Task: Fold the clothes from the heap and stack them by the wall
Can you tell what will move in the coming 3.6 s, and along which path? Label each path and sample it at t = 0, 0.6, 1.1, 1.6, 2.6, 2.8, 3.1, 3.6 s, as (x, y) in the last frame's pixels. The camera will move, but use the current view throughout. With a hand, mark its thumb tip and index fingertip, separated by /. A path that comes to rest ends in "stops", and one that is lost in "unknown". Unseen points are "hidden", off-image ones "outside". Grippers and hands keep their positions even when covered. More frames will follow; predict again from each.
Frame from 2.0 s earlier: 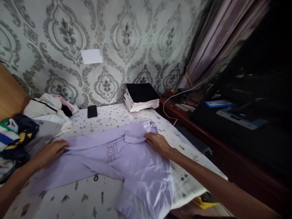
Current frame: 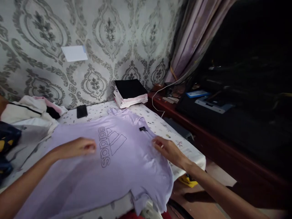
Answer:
lilac Adidas T-shirt: (104, 155) (111, 155) (118, 147) (119, 147) (118, 144) (116, 145) (115, 139) (115, 144)
left hand: (95, 152)/(95, 155) (132, 113)/(132, 112) (135, 111)/(138, 107) (142, 112)/(145, 111) (151, 124)/(153, 123) (149, 126)/(151, 125) (145, 137)/(146, 130) (144, 159)/(149, 152)
right hand: (153, 146)/(153, 147) (156, 137)/(158, 139) (162, 131)/(162, 131) (155, 135)/(151, 131) (157, 132)/(152, 128) (155, 127)/(149, 122) (158, 133)/(155, 125) (166, 175)/(170, 169)

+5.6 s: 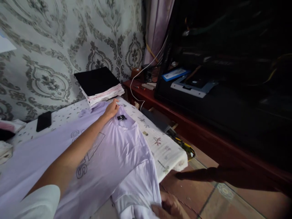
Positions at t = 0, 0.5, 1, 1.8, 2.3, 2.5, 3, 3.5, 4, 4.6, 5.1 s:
lilac Adidas T-shirt: (84, 155) (76, 160) (76, 163) (91, 153) (81, 160) (81, 160) (81, 160) (81, 160) (81, 160) (90, 156) (84, 158)
left hand: (118, 106)/(120, 102) (124, 172)/(124, 148) (72, 202)/(77, 175) (31, 143)/(31, 140) (45, 146)/(48, 136) (49, 159)/(52, 148) (16, 185)/(20, 168) outside/(0, 187) (28, 195)/(34, 177) (51, 130)/(55, 128) (39, 136)/(43, 135)

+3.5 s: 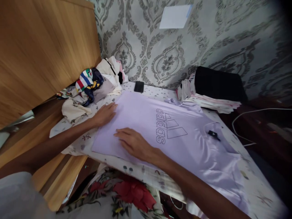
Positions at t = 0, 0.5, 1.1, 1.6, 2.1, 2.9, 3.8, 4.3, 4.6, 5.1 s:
lilac Adidas T-shirt: (159, 133) (159, 133) (157, 134) (159, 133) (159, 137) (154, 137) (155, 139) (159, 137) stops
left hand: (116, 113)/(118, 106) (124, 121)/(128, 115) (146, 95)/(145, 95) (140, 94)/(141, 95) (132, 101)/(132, 103) (133, 98)/(131, 98) unknown
right hand: (120, 140)/(113, 136) (168, 129)/(164, 122) (189, 104)/(181, 100) (201, 94)/(196, 93) (215, 142)/(204, 139) (218, 121)/(217, 122) (198, 124)/(195, 120) (198, 138)/(188, 132) (206, 138)/(196, 134) (176, 117)/(175, 111)

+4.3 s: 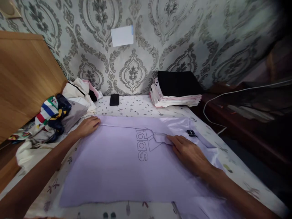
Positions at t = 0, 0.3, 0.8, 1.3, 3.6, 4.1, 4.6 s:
lilac Adidas T-shirt: (141, 153) (142, 154) (142, 154) (142, 154) (132, 142) stops
left hand: (98, 124)/(100, 125) (96, 125)/(97, 127) (127, 124)/(126, 117) (106, 125)/(103, 117) (97, 133)/(99, 134) unknown
right hand: (175, 145)/(165, 140) (181, 143)/(173, 140) (152, 125)/(151, 119) (154, 127)/(154, 120) (208, 136)/(204, 138) (211, 160)/(218, 170) (222, 158)/(226, 170)

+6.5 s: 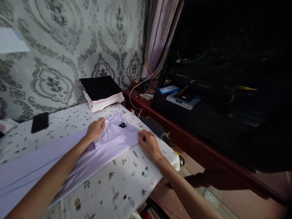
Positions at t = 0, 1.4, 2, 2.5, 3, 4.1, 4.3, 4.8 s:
lilac Adidas T-shirt: (80, 158) (74, 160) (72, 161) (74, 158) (72, 155) (59, 162) (59, 162) (49, 167)
left hand: (104, 123)/(105, 123) (105, 122)/(106, 123) (95, 132)/(98, 129) (23, 183)/(19, 187) outside outside (2, 185)/(3, 168) outside/(1, 163)
right hand: (140, 137)/(137, 135) (141, 139)/(135, 134) (102, 133)/(100, 129) (105, 127)/(104, 124) (106, 120)/(107, 121) (79, 149)/(77, 140) (38, 174)/(44, 159) outside

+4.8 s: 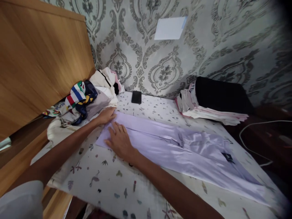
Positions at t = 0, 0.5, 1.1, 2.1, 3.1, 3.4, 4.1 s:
lilac Adidas T-shirt: (162, 143) (167, 145) (192, 156) (190, 153) (183, 151) stops
left hand: (117, 115)/(117, 110) (116, 113)/(115, 111) (159, 122)/(156, 119) (158, 136)/(158, 130) (143, 116)/(143, 111) (144, 120)/(146, 115) (146, 120)/(144, 113)
right hand: (105, 139)/(108, 129) (105, 139)/(102, 136) (161, 161)/(159, 155) (160, 156)/(157, 150) (138, 141)/(143, 130) (156, 141)/(155, 132) (164, 156)/(161, 150)

